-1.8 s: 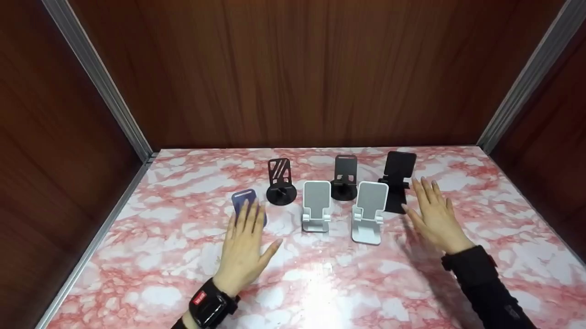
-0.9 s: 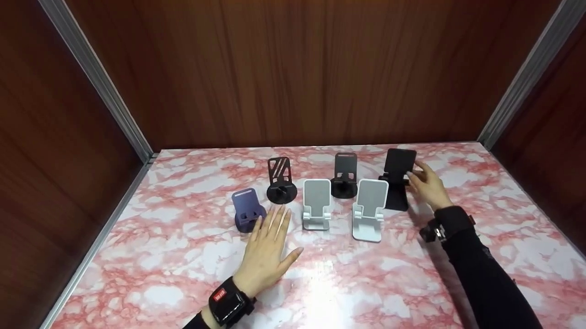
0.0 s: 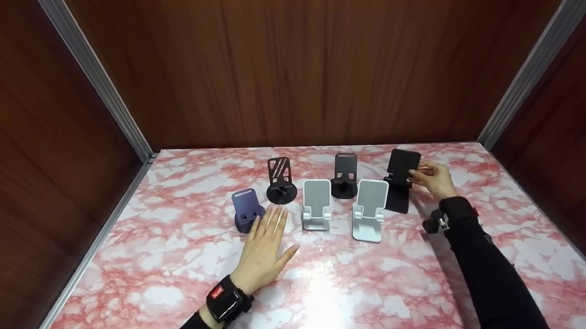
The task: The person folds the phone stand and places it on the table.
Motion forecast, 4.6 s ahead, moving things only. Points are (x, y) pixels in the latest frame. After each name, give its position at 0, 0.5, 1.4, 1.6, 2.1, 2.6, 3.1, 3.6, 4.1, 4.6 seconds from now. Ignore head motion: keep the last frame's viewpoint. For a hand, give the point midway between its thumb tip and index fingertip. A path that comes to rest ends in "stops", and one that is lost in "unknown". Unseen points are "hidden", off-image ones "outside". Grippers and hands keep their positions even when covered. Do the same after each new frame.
black folding phone stand: (399, 181) (406, 169) (393, 153) (381, 162) (354, 186) (345, 201) (346, 200) (349, 202) stops
right hand: (414, 167) (425, 156) (419, 142) (406, 150) (377, 173) (365, 186) (363, 179) stops

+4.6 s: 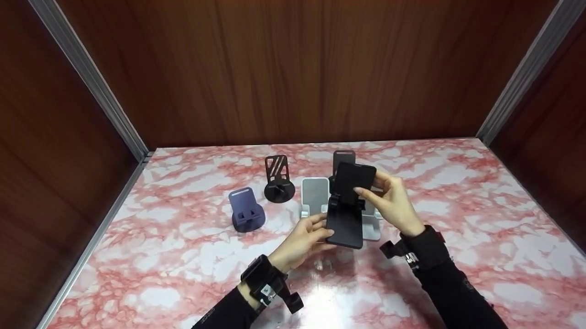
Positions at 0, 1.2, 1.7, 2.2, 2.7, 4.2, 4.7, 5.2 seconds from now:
black folding phone stand: (349, 204) (345, 207) (343, 210) (338, 209) (335, 208) (325, 197) stops
left hand: (340, 221) (335, 218) (332, 215) (328, 207) (329, 206) (319, 200) stops
right hand: (358, 180) (361, 187) (354, 193) (349, 199) (341, 202) (345, 193) (348, 198) (347, 199)

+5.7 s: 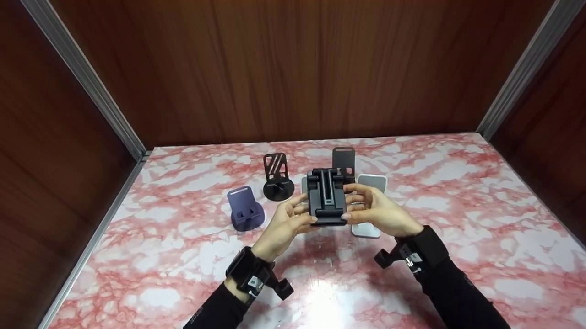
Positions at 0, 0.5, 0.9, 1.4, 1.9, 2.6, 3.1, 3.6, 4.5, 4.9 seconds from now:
black folding phone stand: (327, 196) (328, 197) (329, 197) (335, 196) (351, 197) (398, 184) (419, 190) (419, 197) (422, 200) (422, 202)
left hand: (317, 202) (320, 203) (319, 199) (313, 193) (304, 197) (294, 201) unknown
right hand: (347, 200) (346, 204) (348, 205) (354, 202) (372, 202) (420, 192) (440, 196) (441, 201) stops

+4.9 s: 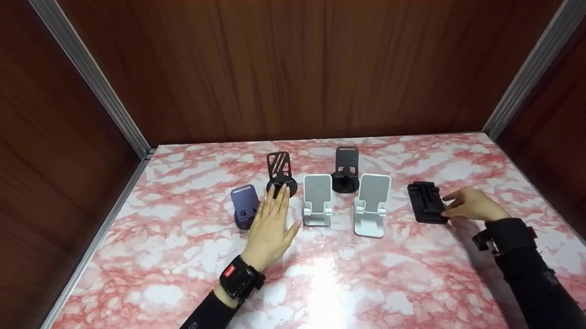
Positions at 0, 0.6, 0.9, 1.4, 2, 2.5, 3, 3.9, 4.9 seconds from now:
white folding phone stand: (372, 206) (372, 206) (372, 206) (372, 206) (372, 206) (372, 205) (371, 206) (367, 206) (334, 217)
right hand: (446, 203) (435, 191) (424, 189) (404, 189) (392, 185) (386, 186) (381, 182) (379, 182) (346, 193)

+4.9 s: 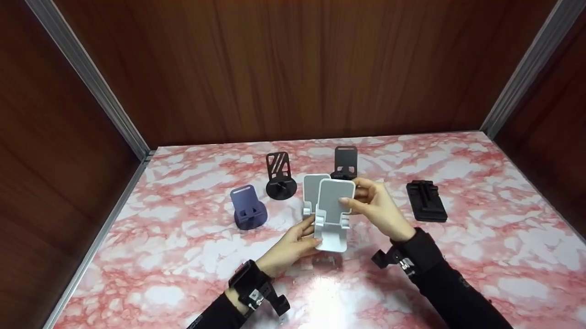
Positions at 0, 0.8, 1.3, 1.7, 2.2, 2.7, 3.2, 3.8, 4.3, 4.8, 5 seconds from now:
white folding phone stand: (333, 216) (330, 211) (331, 212) (331, 213) (326, 216) (324, 216) (321, 213) stops
left hand: (324, 223) (322, 223) (322, 223) (322, 224) (319, 219) (312, 209) (313, 209) (310, 208) (310, 211) stops
right hand: (345, 193) (335, 191) (337, 191) (338, 191) (331, 201) (332, 205) (329, 214) (337, 201) (339, 204) (337, 211) (337, 211)

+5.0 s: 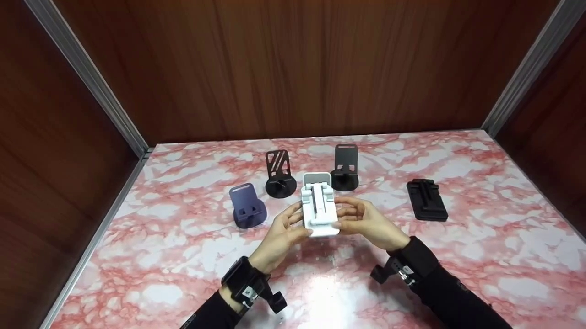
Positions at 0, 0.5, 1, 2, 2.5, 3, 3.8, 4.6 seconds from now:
white folding phone stand: (320, 209) (322, 210) (324, 209) (370, 195) (383, 194) (390, 197) stops
left hand: (312, 213) (313, 214) (311, 205) (302, 197) stops
right hand: (337, 210) (338, 215) (341, 215) (387, 201) (401, 198) (406, 196) (407, 196) (410, 205)

